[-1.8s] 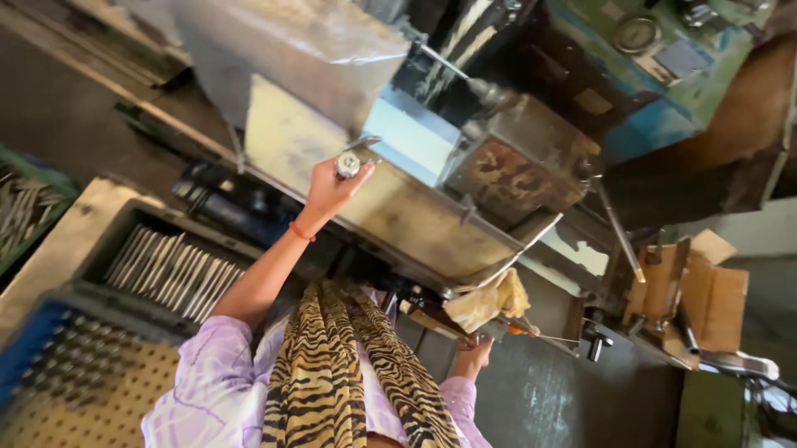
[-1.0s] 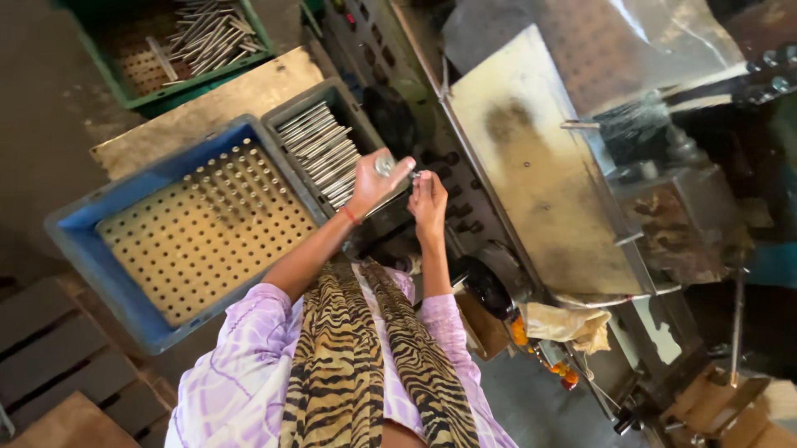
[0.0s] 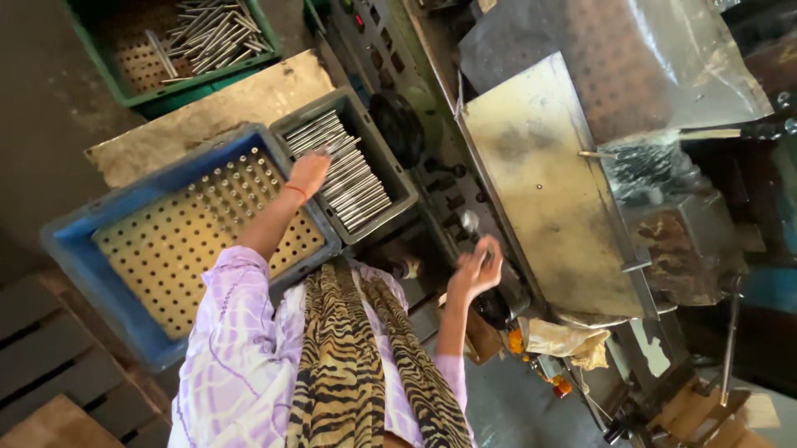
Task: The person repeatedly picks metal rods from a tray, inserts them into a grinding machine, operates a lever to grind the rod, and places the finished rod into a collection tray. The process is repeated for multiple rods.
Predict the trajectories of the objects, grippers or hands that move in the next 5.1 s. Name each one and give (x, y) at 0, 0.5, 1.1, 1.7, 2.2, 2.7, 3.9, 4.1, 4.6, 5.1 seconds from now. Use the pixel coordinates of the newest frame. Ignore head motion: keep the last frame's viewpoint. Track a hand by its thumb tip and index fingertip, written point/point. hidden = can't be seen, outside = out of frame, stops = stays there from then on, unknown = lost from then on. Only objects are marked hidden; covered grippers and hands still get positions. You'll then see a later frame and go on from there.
metal clamp with screw handle: (472, 227) (458, 277) (452, 267) (453, 260) (457, 264) (455, 272) (450, 265) (445, 260) (427, 254) (446, 224)
steel rod: hidden hidden hidden hidden hidden hidden hidden hidden (276, 195) (429, 230)
left hand: (330, 159)/(333, 159) (366, 144)/(365, 144) (366, 168)/(371, 165) (376, 196)/(374, 168) (347, 168)/(347, 152) (322, 135)/(321, 133) (323, 141)/(325, 141) (293, 192)/(281, 189) (295, 189)/(289, 191) (435, 235)/(445, 206)
right hand: (484, 241)/(487, 238) (465, 290)/(468, 287) (459, 280)/(463, 275) (459, 274)/(462, 269) (464, 278)/(466, 274) (460, 286)/(463, 281) (457, 278)/(461, 273) (452, 271)/(455, 266) (434, 266)/(438, 260) (462, 247)/(460, 236)

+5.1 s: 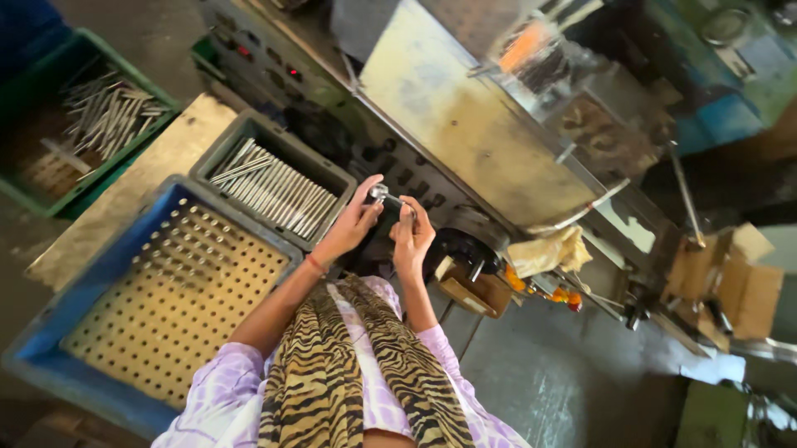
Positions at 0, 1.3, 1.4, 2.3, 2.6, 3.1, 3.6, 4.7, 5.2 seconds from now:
metal clamp with screw handle: (384, 194) (448, 208) (452, 210) (483, 204) (488, 196) (556, 139) (541, 28) (525, 6) (537, 2)
steel rod: (371, 205) (406, 226) (418, 221) (437, 224) (443, 217) (513, 161) (523, 65) (529, 32) (539, 28)
long metal lever: (687, 197) (687, 197) (687, 197) (687, 197) (687, 197) (687, 197) (672, 200) (678, 194) (678, 196)
left hand: (377, 208)/(376, 178) (453, 219)/(450, 213) (459, 221)/(457, 208) (481, 212)/(482, 202) (491, 207)/(490, 197) (551, 148)/(549, 148) (556, 28)/(545, 15) (548, 8)/(530, 0) (554, 1)/outside
right hand: (406, 208)/(402, 200) (460, 229)/(462, 229) (461, 233)/(463, 230) (479, 250)/(486, 256) (496, 237)/(500, 250) (561, 195)/(557, 195) (700, 217)/(686, 235) (704, 228)/(691, 241) (686, 235)/(681, 250)

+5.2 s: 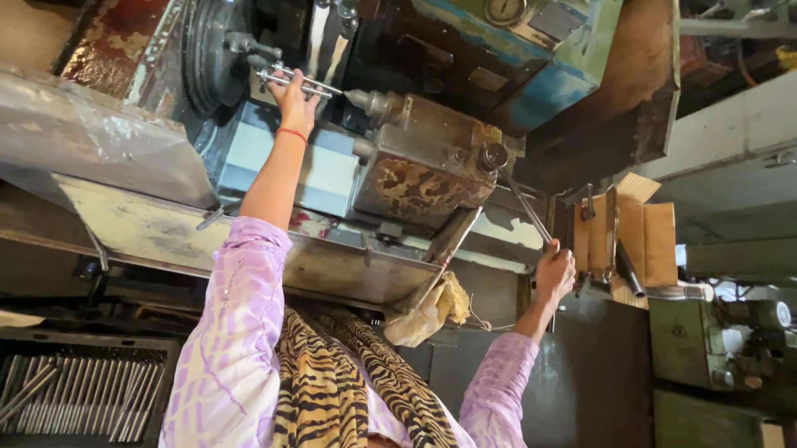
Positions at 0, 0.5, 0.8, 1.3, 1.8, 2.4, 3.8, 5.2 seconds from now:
metal clamp with screw handle: (276, 68) (256, 75) (238, 82) hidden hidden hidden hidden hidden
metal clamp with screw handle: (265, 77) (263, 44) (266, 153) (74, 365) (72, 361) (67, 441) outside outside
steel rod: (299, 86) (300, 74) (275, 180) (77, 366) (115, 348) (106, 415) (67, 422) outside
left hand: (299, 58)/(279, 54) (291, 37)/(285, 47) (291, 157)/(289, 170) (105, 347)/(95, 358) (51, 342)/(44, 323) (53, 407)/(45, 403) (31, 404)/(33, 408) outside
right hand: (553, 241)/(557, 253) (479, 328)/(478, 335) (441, 347)/(435, 358) (381, 248)/(396, 247) (231, 294)/(230, 290) (94, 419)/(111, 419) (339, 245)/(345, 245) (103, 417)/(103, 422)

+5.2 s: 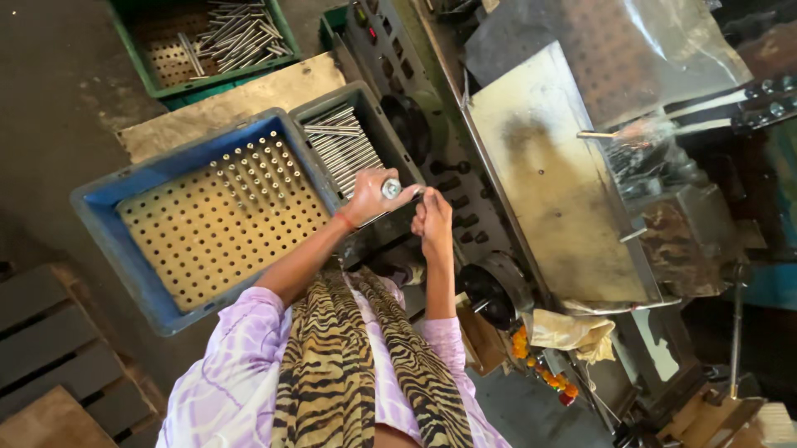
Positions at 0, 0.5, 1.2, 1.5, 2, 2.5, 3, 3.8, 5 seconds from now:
metal clamp with screw handle: (397, 189) (448, 161) (472, 234) (451, 226) (427, 191) (423, 223) (450, 204) (464, 232) (499, 235)
steel rod: hidden hidden (275, 195) (282, 180) (399, 211) (413, 221) (413, 221) (443, 235) (479, 235)
left hand: (413, 183)/(390, 190) (412, 192)/(405, 180) (289, 194)/(288, 198) (296, 177)/(283, 181) (419, 201)/(425, 181) (420, 231)/(430, 212) (452, 203)/(450, 205) (471, 243)/(472, 231) (507, 244)/(505, 236)
right hand: (430, 187)/(417, 190) (460, 181)/(461, 179) (480, 251)/(481, 247) (459, 240)/(463, 235) (445, 211)/(442, 203) (449, 226)/(431, 232) (469, 230)/(471, 229) (478, 257)/(479, 251) (509, 271)/(498, 276)

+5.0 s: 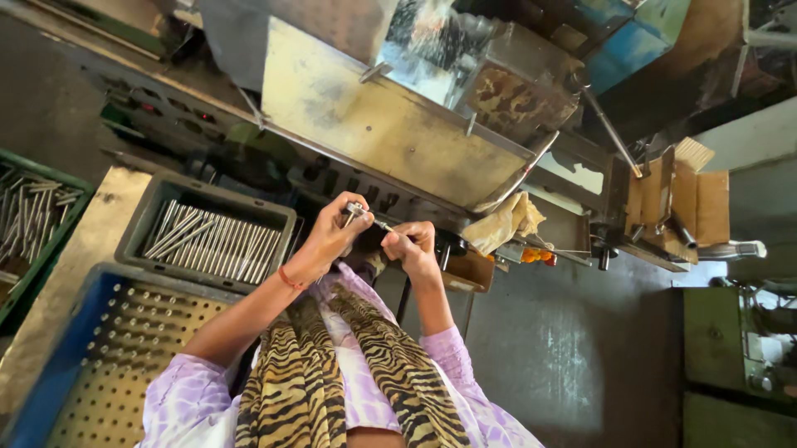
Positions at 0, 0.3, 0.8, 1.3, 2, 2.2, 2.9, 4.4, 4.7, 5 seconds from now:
metal clamp with screw handle: hidden hidden outside outside outside (407, 2) outside (243, 203) (216, 210) (226, 195)
metal clamp with screw handle: (360, 213) (405, 157) (424, 16) (418, 13) (423, 1) outside outside hidden hidden hidden
steel rod: hidden hidden outside (429, 9) (433, 19) (426, 19) (421, 14) (239, 205) (212, 212) (223, 200)
steel rod: (344, 228) (385, 188) (433, 48) (429, 39) (440, 23) (433, 16) (433, 9) hidden hidden hidden
long metal lever: (613, 133) (613, 133) (607, 131) (602, 145) (607, 134) (608, 133) stops
left hand: (371, 216)/(366, 209) (416, 162)/(415, 157) (449, 4)/(435, 3) (437, 3)/outside (446, 1)/outside outside outside (257, 184)/(246, 208) (225, 184)/(226, 214) (239, 189)/(246, 204)
right hand: (391, 235)/(389, 244) (440, 187)/(439, 189) (638, 143)/(643, 155) (636, 164)/(625, 176) (646, 158)/(633, 172) (646, 157)/(634, 171) (620, 177)/(638, 179) (276, 178)/(271, 192) (254, 187)/(244, 186) (247, 188)/(247, 183)

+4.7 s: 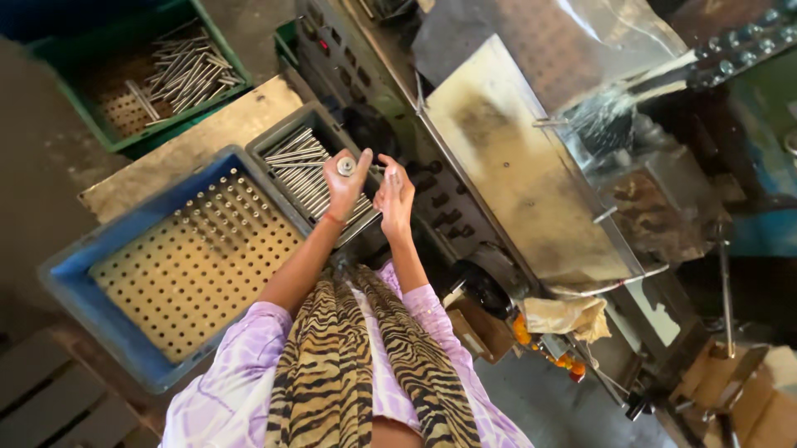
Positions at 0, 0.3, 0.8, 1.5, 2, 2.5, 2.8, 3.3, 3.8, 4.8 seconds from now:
metal clamp with screw handle: (351, 167) (365, 159) (425, 200) (408, 228) (365, 200) (367, 222) (379, 215) (392, 233) (402, 231) (411, 251)
steel rod: hidden hidden hidden (211, 238) (346, 229) (356, 225) (348, 240) (372, 246) (369, 249) (386, 261)
left hand: (371, 150)/(355, 174) (375, 160)/(371, 175) (297, 202)/(291, 191) (213, 221)/(204, 228) (363, 208)/(366, 190) (370, 233)/(366, 214) (388, 218)/(384, 214) (408, 241)/(402, 230) (412, 240)/(413, 231) (418, 248)/(416, 247)
right hand: (391, 167)/(381, 160) (384, 163)/(385, 159) (440, 213)/(443, 209) (419, 238)/(422, 232) (389, 213)/(385, 205) (401, 218)/(386, 236) (402, 231)/(406, 223) (419, 253)/(418, 239) (412, 261)/(412, 266) (419, 288)/(419, 291)

